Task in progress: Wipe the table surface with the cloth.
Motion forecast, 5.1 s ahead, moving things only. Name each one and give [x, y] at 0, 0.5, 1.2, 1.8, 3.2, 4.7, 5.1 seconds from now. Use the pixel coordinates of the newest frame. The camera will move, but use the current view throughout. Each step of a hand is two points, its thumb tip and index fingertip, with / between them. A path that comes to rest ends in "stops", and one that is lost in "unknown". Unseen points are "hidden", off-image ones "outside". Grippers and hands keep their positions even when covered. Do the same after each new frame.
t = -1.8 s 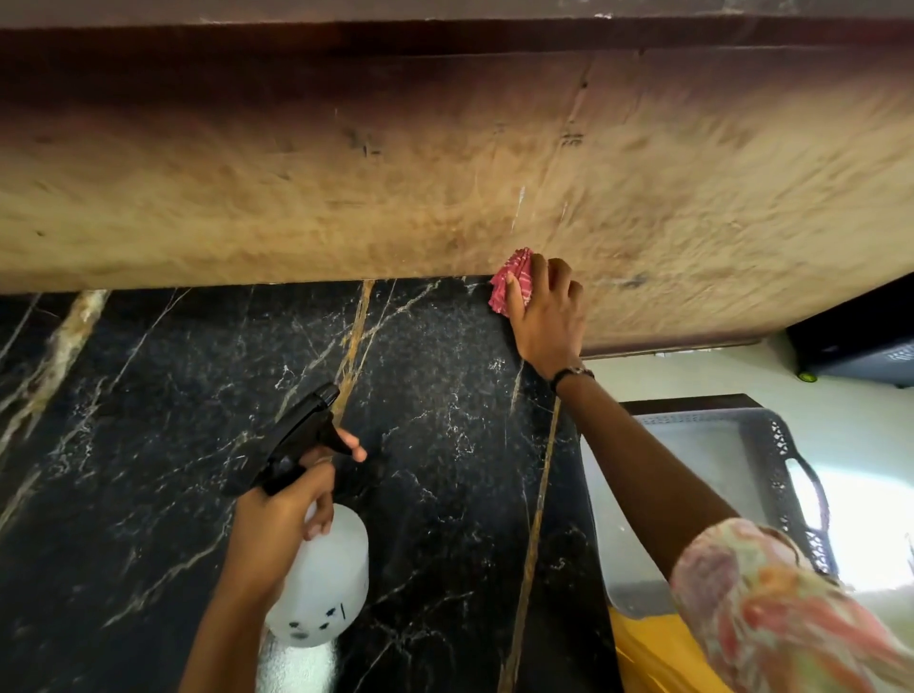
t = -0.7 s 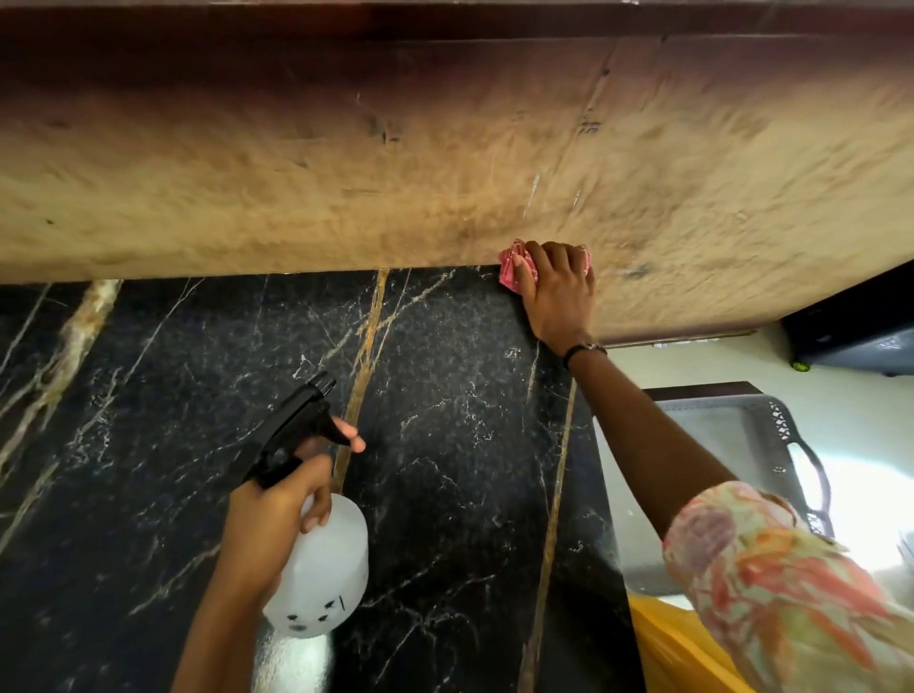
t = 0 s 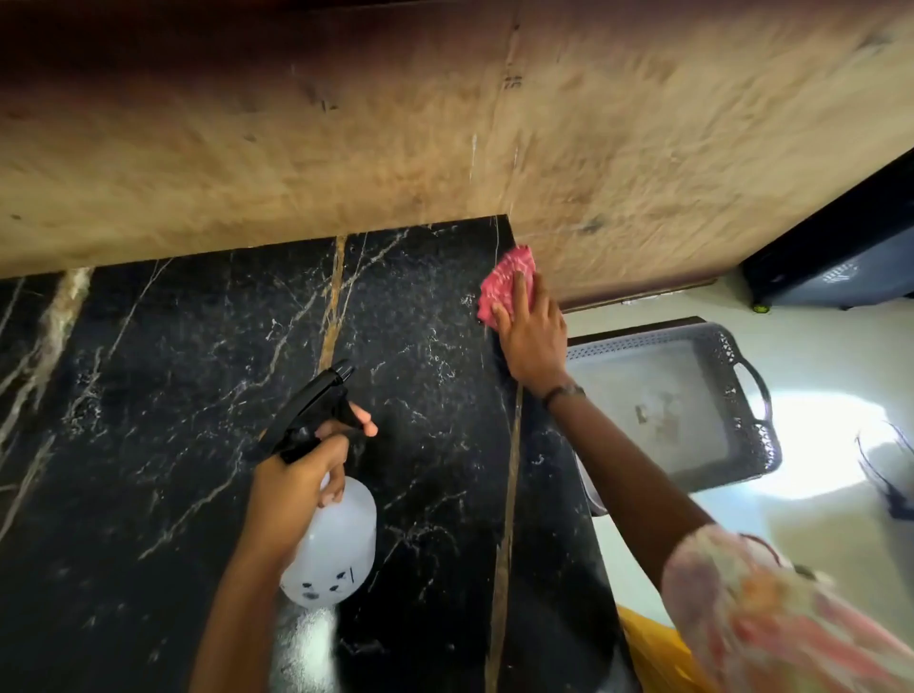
pink checked cloth: [507, 286] [540, 414] [584, 558] [628, 649] outside outside outside
white spray bottle with black trigger: [328, 523] outside outside outside outside outside outside
left hand: [339, 449]/[358, 441] [408, 597]/[436, 562] outside outside outside outside outside
right hand: [499, 307]/[524, 275] [534, 448]/[553, 405] [587, 594]/[591, 536] [623, 660]/[636, 654] outside outside outside

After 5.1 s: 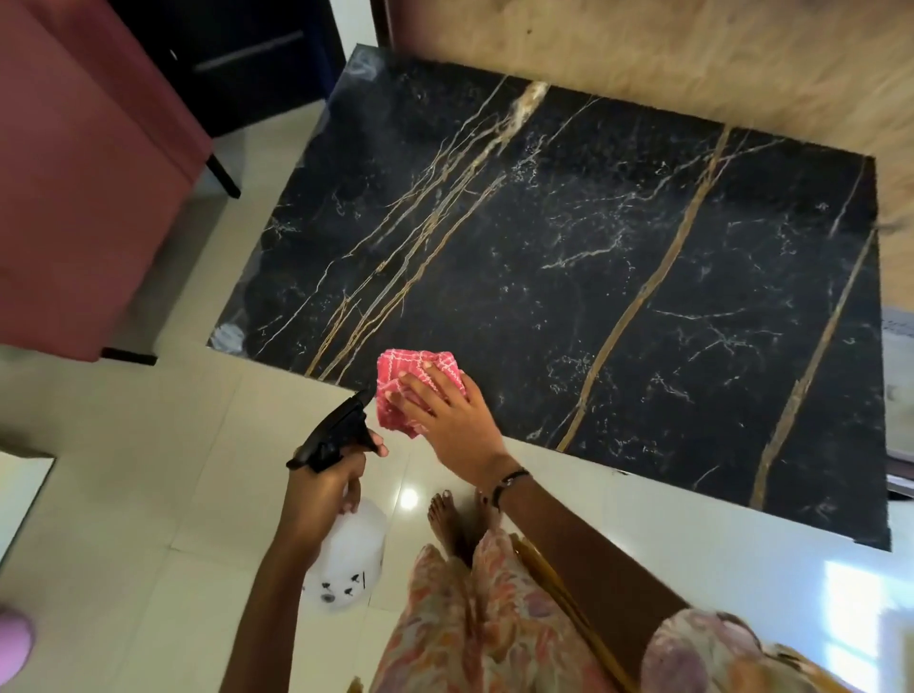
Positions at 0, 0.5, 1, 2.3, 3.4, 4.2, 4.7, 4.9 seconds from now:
pink checked cloth: [417, 389] [407, 382] [236, 297] [209, 333] [266, 250] [301, 186] [342, 89] [330, 128]
white spray bottle with black trigger: [344, 537] [276, 521] [114, 463] [63, 436] [120, 328] [166, 235] [208, 184] [222, 166]
left hand: [356, 465]/[378, 430] [278, 453]/[280, 401] [139, 408]/[142, 360] [93, 385]/[98, 332] [137, 287]/[153, 259] [178, 201]/[196, 185] [222, 144]/[239, 137] [241, 134]/[253, 113]
right hand: [430, 436]/[405, 391] [393, 434]/[396, 377] [214, 341]/[227, 294] [208, 359]/[200, 333] [246, 290]/[265, 263] [283, 204]/[300, 182] [325, 107]/[342, 84] [317, 149]/[331, 127]

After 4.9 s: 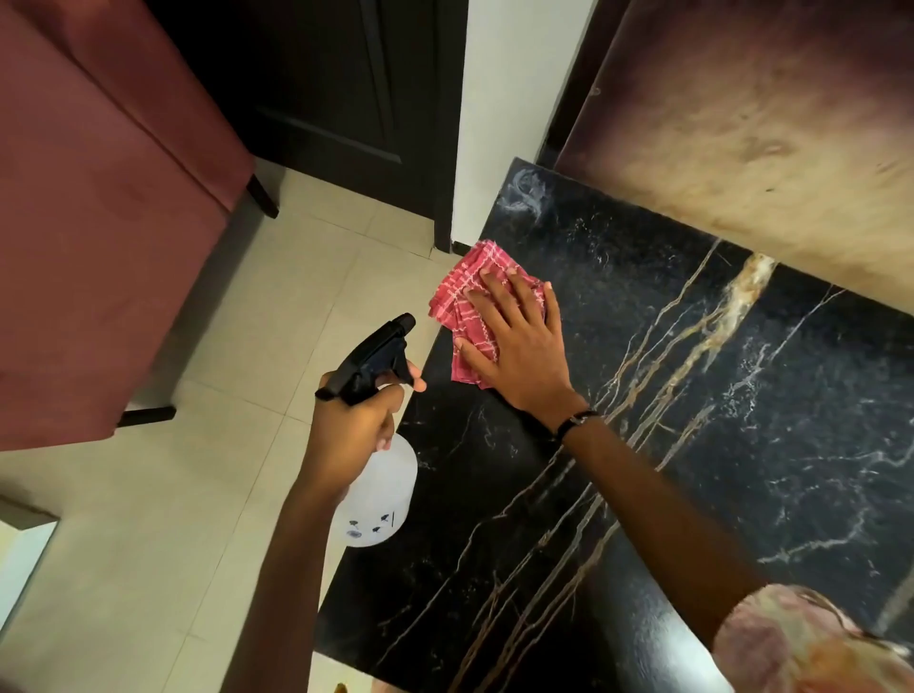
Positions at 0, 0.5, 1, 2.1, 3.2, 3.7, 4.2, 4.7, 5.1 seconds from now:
pink checked cloth: [478, 303] [503, 177] [503, 184] [769, 312] [849, 626] outside [862, 654] outside [822, 478]
white spray bottle with black trigger: [376, 472] [388, 463] [388, 467] [387, 547] outside outside outside outside outside
left hand: [395, 394]/[421, 374] [402, 389]/[424, 371] [400, 398]/[411, 398] [407, 465]/[434, 441] outside outside outside [635, 621]/[647, 670] [674, 603]/[698, 591]
right hand: [462, 339]/[475, 294] [490, 192]/[515, 156] [498, 196]/[512, 164] [724, 317]/[766, 298] [785, 597]/[832, 573] outside/[538, 659] [797, 628]/[834, 590] outside [770, 497]/[772, 443]

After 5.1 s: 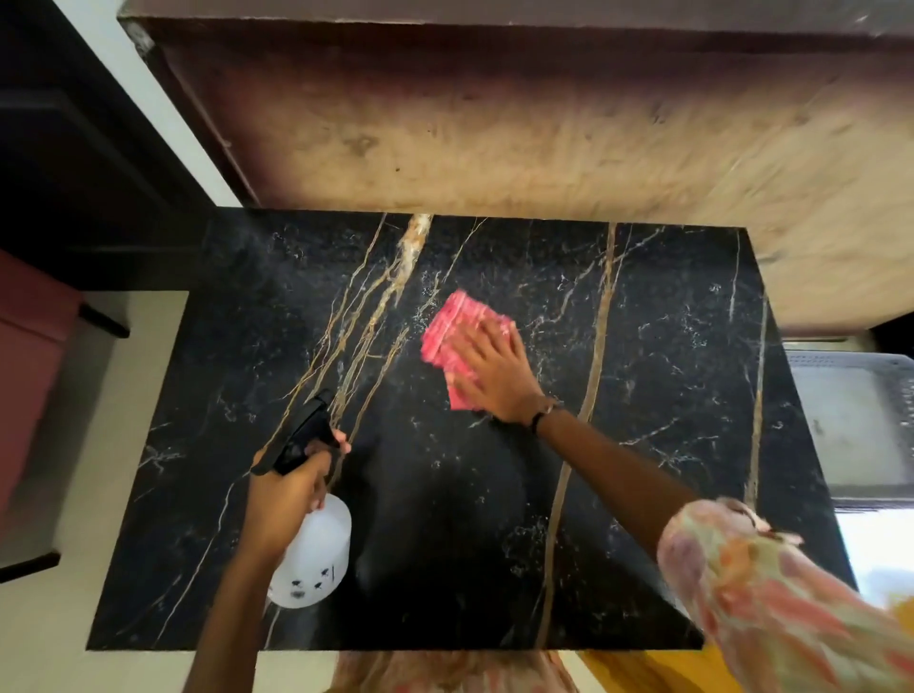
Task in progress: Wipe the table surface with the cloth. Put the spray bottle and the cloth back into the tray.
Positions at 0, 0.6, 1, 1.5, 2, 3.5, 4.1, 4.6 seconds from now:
pink checked cloth: [464, 343] [502, 516] [313, 526] [298, 548] [306, 523] [303, 505] stops
white spray bottle with black trigger: [311, 534] [175, 597] [106, 597] [111, 601] [137, 588] [600, 632] outside outside
left hand: [319, 458]/[343, 444] [196, 512]/[203, 517] [116, 530]/[125, 507] [134, 549]/[108, 523] [156, 549]/[135, 513] [561, 600]/[562, 576] outside/[868, 463] [892, 428]/[870, 428]
right hand: [455, 375]/[456, 338] [451, 555]/[490, 508] [250, 581]/[280, 526] [273, 555]/[271, 540] [302, 493]/[319, 487] [610, 660]/[614, 596] outside outside

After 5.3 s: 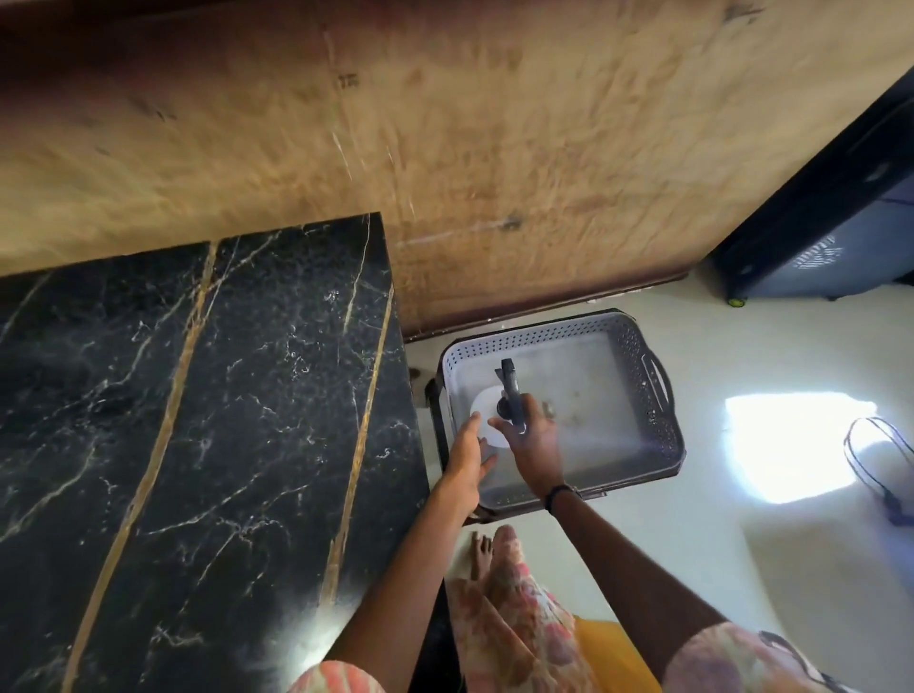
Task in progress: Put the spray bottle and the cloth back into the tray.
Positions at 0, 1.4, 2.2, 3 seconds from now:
pink checked cloth: outside outside outside [137, 556]
left hand: [480, 415]/[481, 417] outside outside [34, 574]/[77, 548]
right hand: [495, 424]/[507, 409] outside outside [70, 575]/[105, 555]

